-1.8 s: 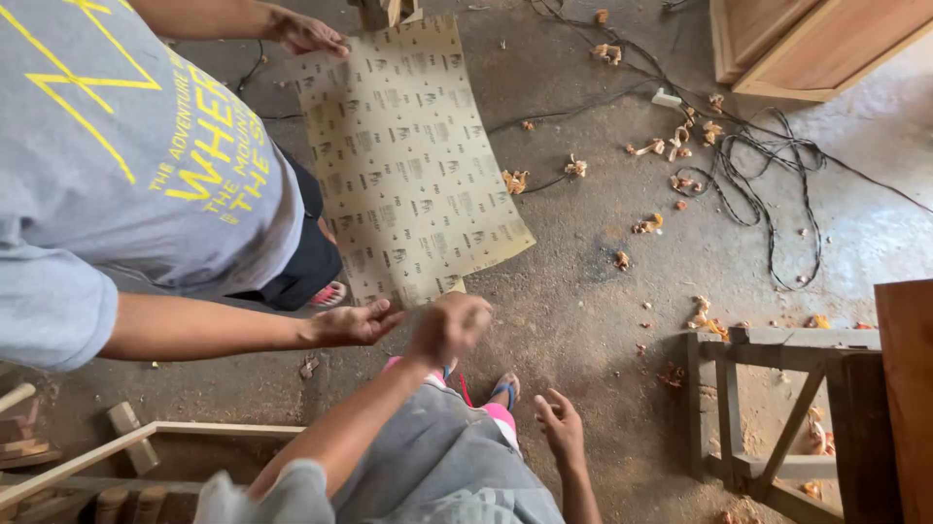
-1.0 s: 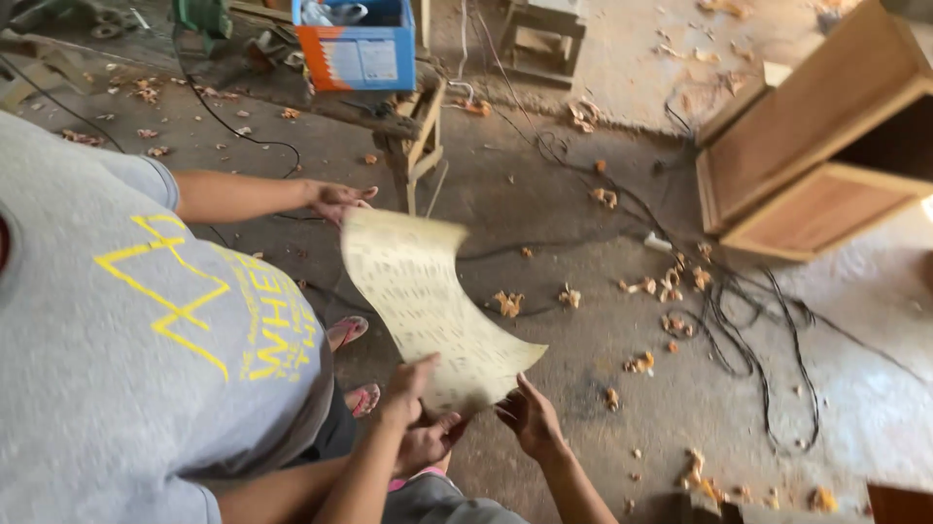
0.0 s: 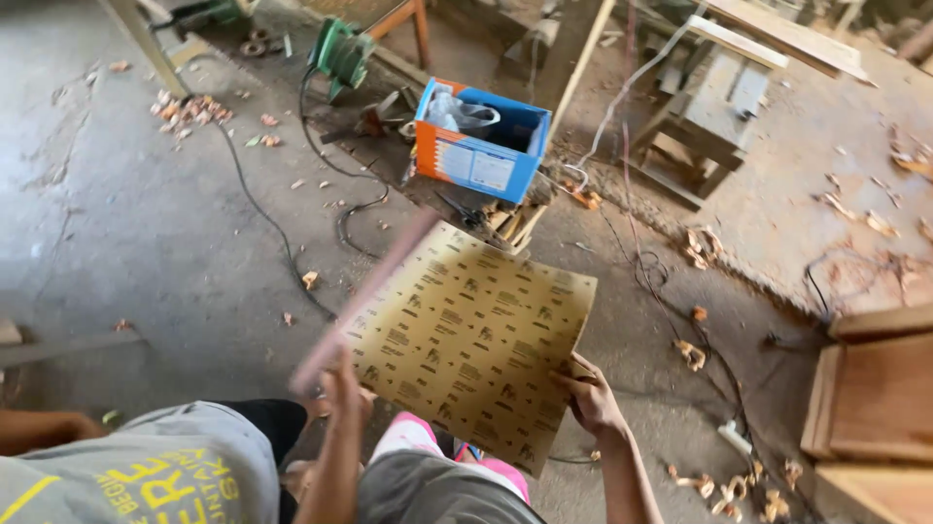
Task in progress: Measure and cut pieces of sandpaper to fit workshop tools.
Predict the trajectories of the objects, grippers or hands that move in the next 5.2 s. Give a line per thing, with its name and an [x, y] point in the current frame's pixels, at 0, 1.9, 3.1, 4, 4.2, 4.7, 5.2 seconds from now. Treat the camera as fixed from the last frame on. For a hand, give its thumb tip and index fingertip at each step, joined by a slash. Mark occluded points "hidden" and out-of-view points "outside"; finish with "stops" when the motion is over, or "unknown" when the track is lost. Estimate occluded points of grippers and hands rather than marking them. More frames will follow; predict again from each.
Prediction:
sandpaper sheet: [459, 342] outside outside outside outside outside outside
right hand: [555, 376]/[545, 352] outside outside outside outside outside outside

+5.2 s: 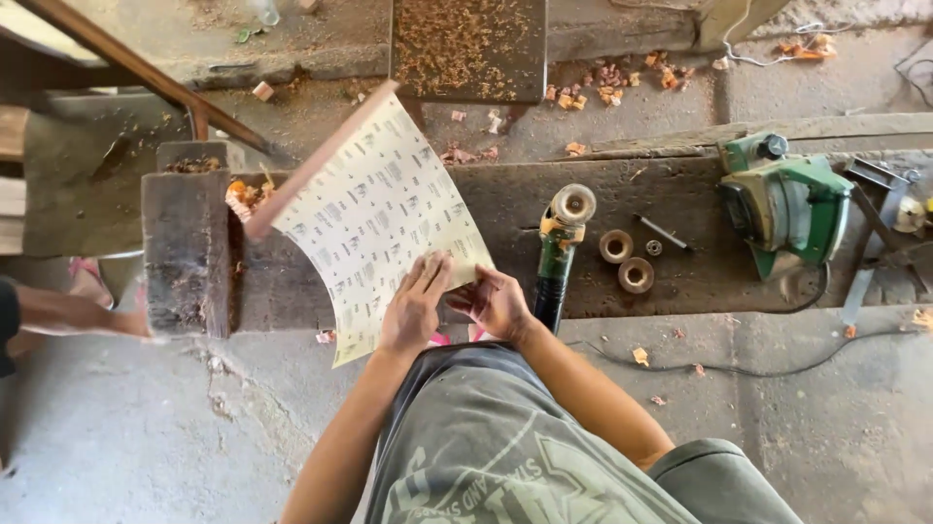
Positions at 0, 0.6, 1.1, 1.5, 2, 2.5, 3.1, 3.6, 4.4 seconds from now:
sandpaper sheet: [372, 226] [377, 229] [374, 244] [371, 251] [371, 244] stops
round grinder backing disc: [574, 204] [566, 206] [579, 197] [464, 280] [461, 271] stops
white and black pen: [663, 233] [663, 233] [663, 233] [663, 233] [663, 233] [682, 231] [488, 286] [510, 237] [516, 250]
left hand: [428, 296]/[446, 261] [434, 293]/[458, 272] [448, 279]/[450, 263] [447, 286]/[447, 264] [460, 288]/[459, 262] [461, 283]/[463, 256] stops
right hand: [479, 268]/[452, 270] [548, 227]/[581, 184] [559, 214]/[593, 181] [467, 270]/[470, 272] [649, 222]/[656, 205] [669, 243]/[671, 237] [486, 285]/[478, 262] [509, 254]/[505, 249] [509, 248]/[508, 245]

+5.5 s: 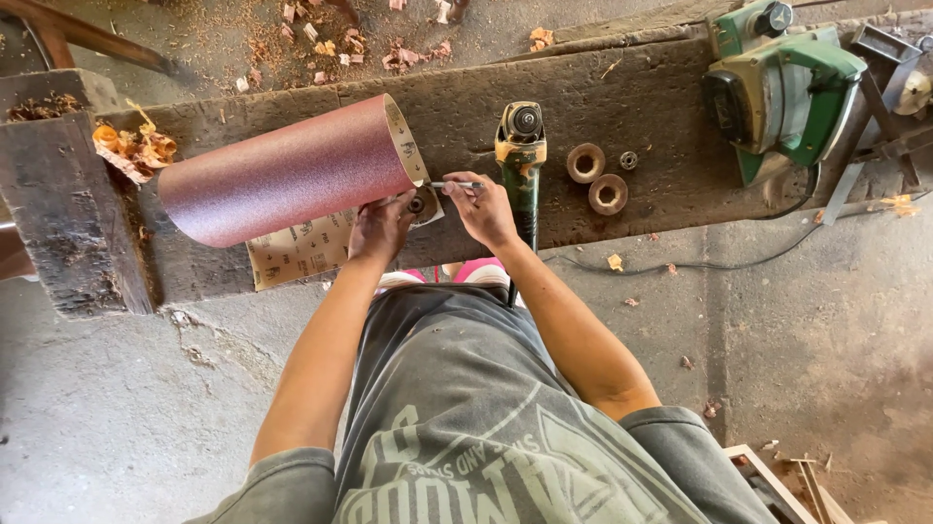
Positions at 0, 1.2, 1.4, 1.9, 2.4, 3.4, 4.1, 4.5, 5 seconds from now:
sandpaper sheet: [296, 183] [303, 184] [301, 184] [292, 179] [299, 163] [297, 175] [290, 188] [301, 198] [298, 188]
white and black pen: [455, 185] [421, 255] [430, 238] [277, 214] [263, 283] [286, 205] [318, 163] [383, 176] [400, 214]
left hand: [414, 217]/[413, 190] [408, 208]/[412, 190] [405, 205]/[411, 193] [416, 200]/[412, 186] [425, 204]/[434, 175] [435, 215]/[419, 189] [418, 224]/[408, 204] [399, 222]/[402, 205] [403, 221]/[407, 198]
right hand: [447, 185]/[448, 178] [431, 265]/[421, 243] [443, 245]/[438, 231] [353, 179]/[357, 179] [343, 236]/[350, 223] [354, 182]/[362, 177] [374, 174]/[379, 170] [423, 193]/[424, 189] [424, 237]/[425, 225]

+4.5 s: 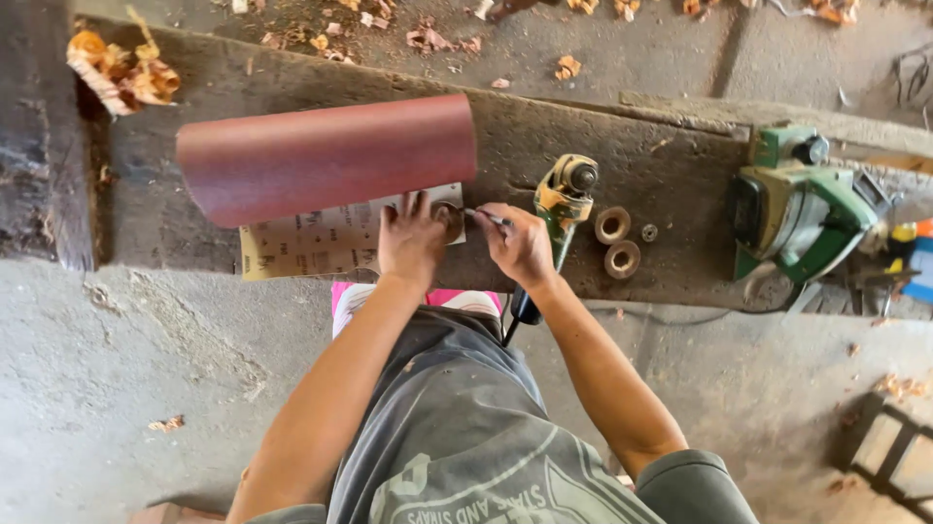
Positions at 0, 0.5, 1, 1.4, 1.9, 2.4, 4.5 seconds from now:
sandpaper sheet: [335, 178] [337, 167] [342, 164] [341, 170] [323, 172] [283, 151] [283, 151]
round grinder backing disc: [445, 220] [452, 217] [450, 211] [452, 222] [534, 269] [681, 206] [672, 185]
white and black pen: [487, 217] [480, 259] [454, 228] [507, 224] hidden hidden [682, 213]
left hand: [434, 233]/[440, 214] [439, 233]/[449, 210] [444, 230]/[452, 204] [439, 226]/[449, 197] [429, 227]/[427, 224] [394, 242]/[409, 257] [468, 353]/[453, 342]
right hand: [479, 218]/[481, 213] [471, 264]/[476, 253] [452, 234]/[455, 229] [487, 238]/[492, 233] [501, 286]/[536, 243] [645, 200]/[688, 208] [927, 244]/[925, 234]

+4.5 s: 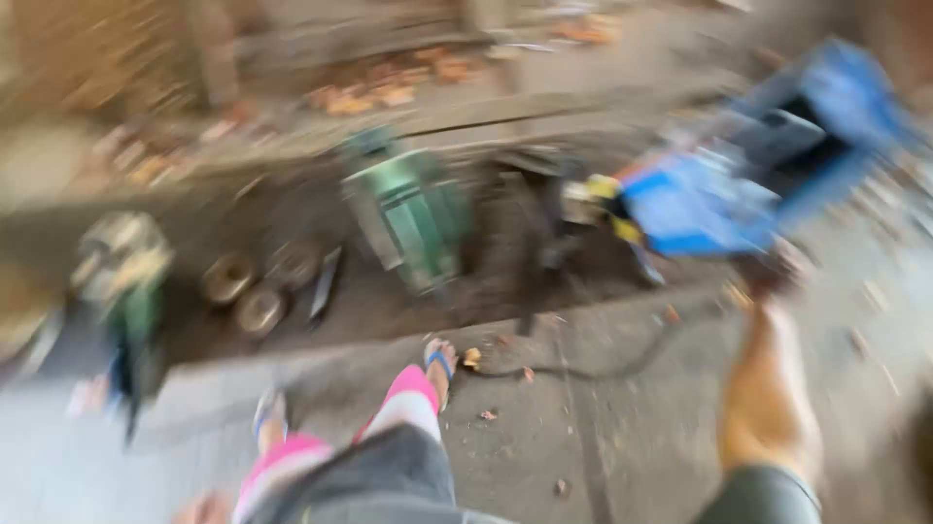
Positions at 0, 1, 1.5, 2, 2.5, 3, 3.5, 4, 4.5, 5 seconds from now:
sandpaper sheet: [22, 320] [22, 320] outside outside outside outside outside outside outside outside
black-handled scissors: hidden [580, 426] [116, 440] outside outside outside outside outside [35, 347] [75, 327]
left hand: [227, 483]/[223, 473] [51, 365]/[60, 362] [35, 368]/[45, 366] outside [30, 422]/[57, 407] [143, 299]/[170, 302] outside [3, 321]/outside outside outside
right hand: [740, 230]/[733, 220] [532, 414]/[539, 411] [90, 476]/[122, 428] outside outside outside outside outside [15, 382]/[37, 364] [47, 355]/[75, 331]

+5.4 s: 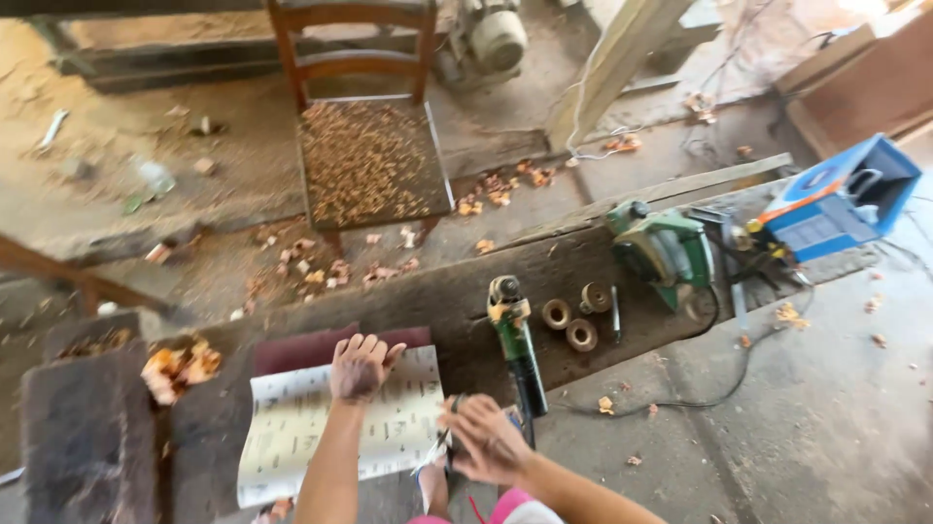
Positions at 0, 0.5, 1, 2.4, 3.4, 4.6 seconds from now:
sandpaper sheet: [343, 415] [355, 403] [320, 366] [392, 390] [317, 396] [330, 390]
black-handled scissors: [449, 429] [493, 403] [491, 300] [514, 265] [466, 481] [473, 483]
left hand: [403, 345]/[380, 359] [418, 335]/[396, 343] [432, 304]/[389, 271] [400, 501]/[404, 478] [425, 487]/[424, 465] [432, 484]/[438, 468]
right hand: [447, 454]/[447, 413] [476, 419]/[492, 385] [462, 332]/[471, 314] [501, 288]/[508, 272] [456, 488]/[448, 478] [463, 490]/[454, 473]

